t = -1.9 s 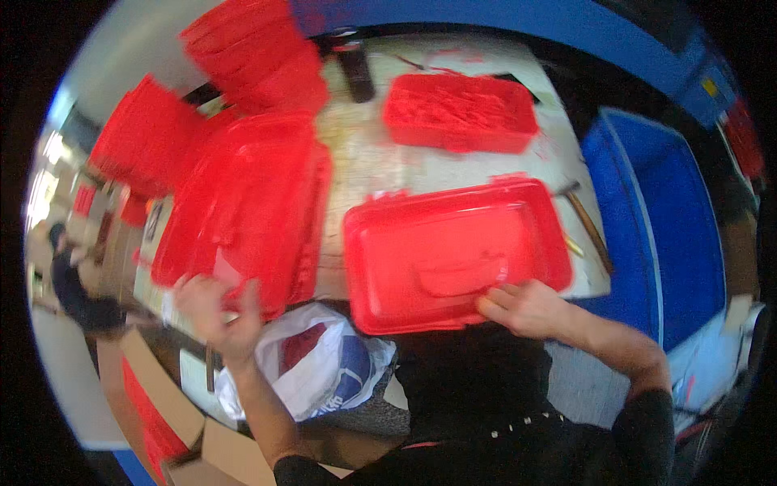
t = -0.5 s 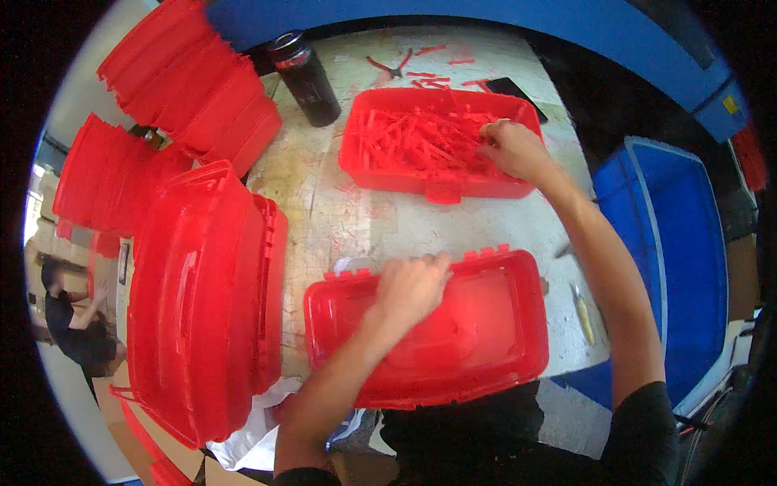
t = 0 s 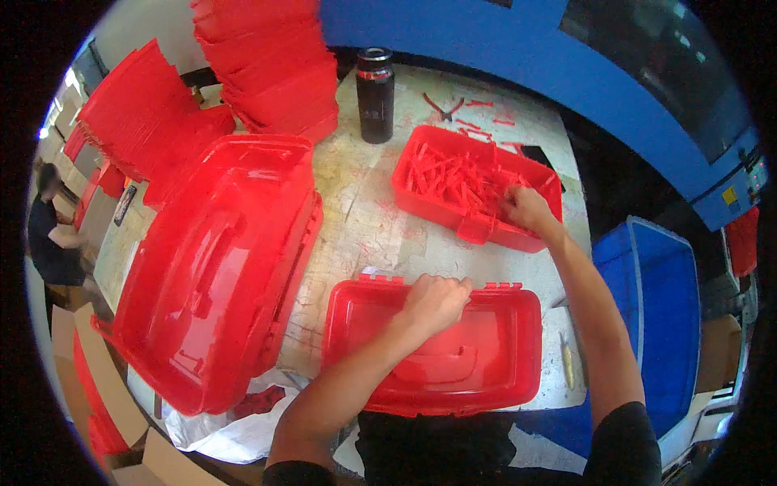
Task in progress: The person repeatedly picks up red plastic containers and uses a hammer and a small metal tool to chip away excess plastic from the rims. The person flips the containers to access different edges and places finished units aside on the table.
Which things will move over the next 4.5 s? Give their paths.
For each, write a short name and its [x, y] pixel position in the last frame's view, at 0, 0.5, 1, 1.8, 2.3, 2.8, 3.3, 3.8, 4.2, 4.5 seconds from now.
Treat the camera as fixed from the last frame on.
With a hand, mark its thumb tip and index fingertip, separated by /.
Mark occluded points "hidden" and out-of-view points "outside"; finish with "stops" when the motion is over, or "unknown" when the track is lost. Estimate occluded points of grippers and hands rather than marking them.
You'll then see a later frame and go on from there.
red plastic toolbox lid: [433, 346] [439, 352] [439, 352] [430, 342] [463, 387] [456, 398] stops
small red plastic strip: hidden [544, 273] [505, 393] [567, 378] [525, 351] [481, 322] [484, 322] hidden hidden hidden
left hand: [464, 300]/[456, 294] [505, 298]/[509, 284] [501, 378]/[497, 398] [504, 312]/[507, 294] [451, 303]/[446, 288] [467, 329]/[457, 312] [463, 329]/[453, 311] [463, 322]/[451, 310] [464, 316]/[451, 307] [464, 315]/[454, 303]
right hand: [506, 202]/[511, 200] [568, 262]/[563, 259] [515, 398]/[518, 385] [572, 378]/[558, 386] [480, 331]/[489, 322] [489, 329]/[497, 324] [486, 329]/[503, 333] [485, 326]/[500, 331] [488, 324]/[498, 327] [490, 323]/[496, 324]

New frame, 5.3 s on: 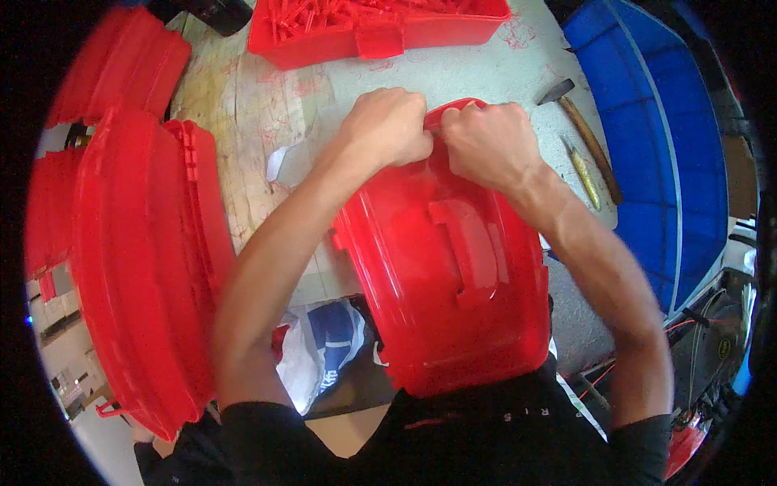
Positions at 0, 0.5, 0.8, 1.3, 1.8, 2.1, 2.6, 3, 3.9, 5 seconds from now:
red plastic toolbox lid: [449, 253] [450, 249] [448, 251] [448, 245] [444, 247] [444, 245] [440, 238] [419, 241] [497, 201] [416, 257]
small red plastic strip: hidden hidden hidden hidden hidden hidden hidden hidden [625, 173] [548, 144]
left hand: [415, 137]/[400, 128] [412, 131]/[402, 121] [417, 129]/[403, 123] [412, 135]/[398, 126] [409, 132]/[393, 129] [410, 130]/[394, 127] [433, 147]/[429, 122] [350, 150]/[370, 114] [425, 297]/[431, 216] [402, 139]/[381, 129]
right hand: [454, 140]/[459, 140] [454, 132]/[461, 131] [455, 123]/[465, 129] [454, 132]/[461, 129] [444, 130]/[453, 131] [448, 122]/[453, 122] [442, 127]/[440, 112] [377, 13]/[387, 6] [625, 184]/[617, 176] [546, 159]/[530, 150]

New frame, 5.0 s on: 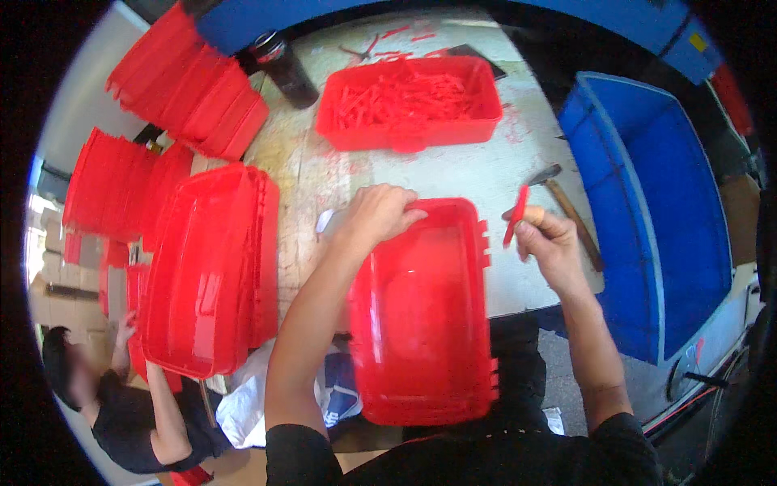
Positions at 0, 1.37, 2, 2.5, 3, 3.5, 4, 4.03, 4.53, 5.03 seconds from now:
red plastic toolbox lid: [421, 310] [438, 306] [437, 305] [442, 304] [442, 299] [445, 294] [445, 292] [445, 292] [422, 303] [445, 274]
small red plastic strip: [516, 215] [417, 231] hidden hidden hidden hidden hidden hidden hidden hidden
yellow-handled trimming knife: [555, 235] [555, 235] [555, 235] [555, 235] [555, 235] [555, 235] [555, 235] [555, 235] [564, 244] [572, 254]
left hand: [419, 216]/[405, 207] [402, 237]/[392, 230] [400, 230]/[393, 226] [405, 225]/[398, 220] [401, 219]/[396, 214] [401, 216]/[398, 212] [403, 211]/[400, 207] [404, 210]/[401, 207] [357, 218]/[358, 221] [373, 246]/[366, 231]
right hand: [514, 226]/[503, 221] [430, 241]/[437, 232] [429, 227]/[433, 225] [435, 223]/[437, 222] [431, 218]/[436, 215] [426, 212]/[430, 214] [434, 207]/[438, 207] [436, 207]/[439, 206] [532, 201]/[532, 198] [564, 261]/[567, 253]

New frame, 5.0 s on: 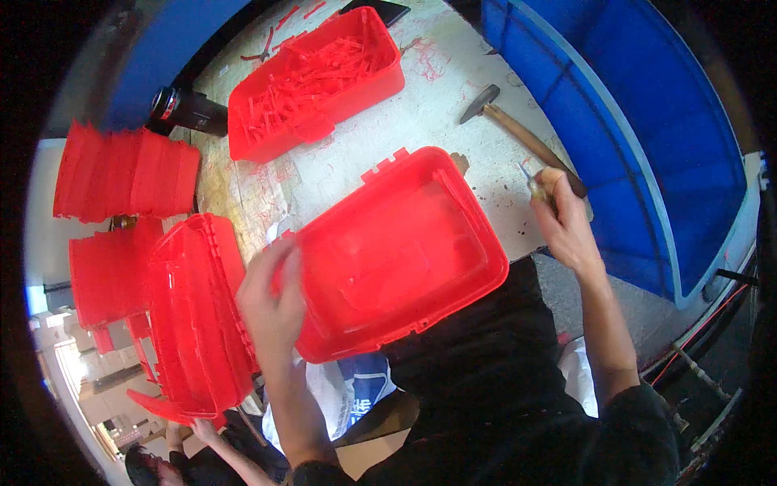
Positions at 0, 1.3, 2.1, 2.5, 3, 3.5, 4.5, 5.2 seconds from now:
red plastic toolbox lid: [388, 258] [388, 255] [386, 262] [387, 261] [389, 258] [387, 261] [388, 256] [349, 257]
yellow-handled trimming knife: [537, 188] [527, 284] [483, 188] [496, 202] [527, 229] [479, 176] [539, 225] [541, 242]
left hand: [301, 258]/[292, 244] [407, 180]/[381, 171] [406, 172]/[385, 164] [402, 170]/[384, 159] [399, 169]/[382, 159] [401, 169]/[383, 162] [404, 168]/[381, 160] [286, 202]/[271, 202]
right hand: [533, 198]/[534, 187] [530, 288]/[530, 287] [501, 189]/[506, 192] [511, 201]/[520, 207] [533, 237]/[539, 241] [497, 172]/[503, 175] [540, 232]/[548, 226] [543, 250]/[539, 248]

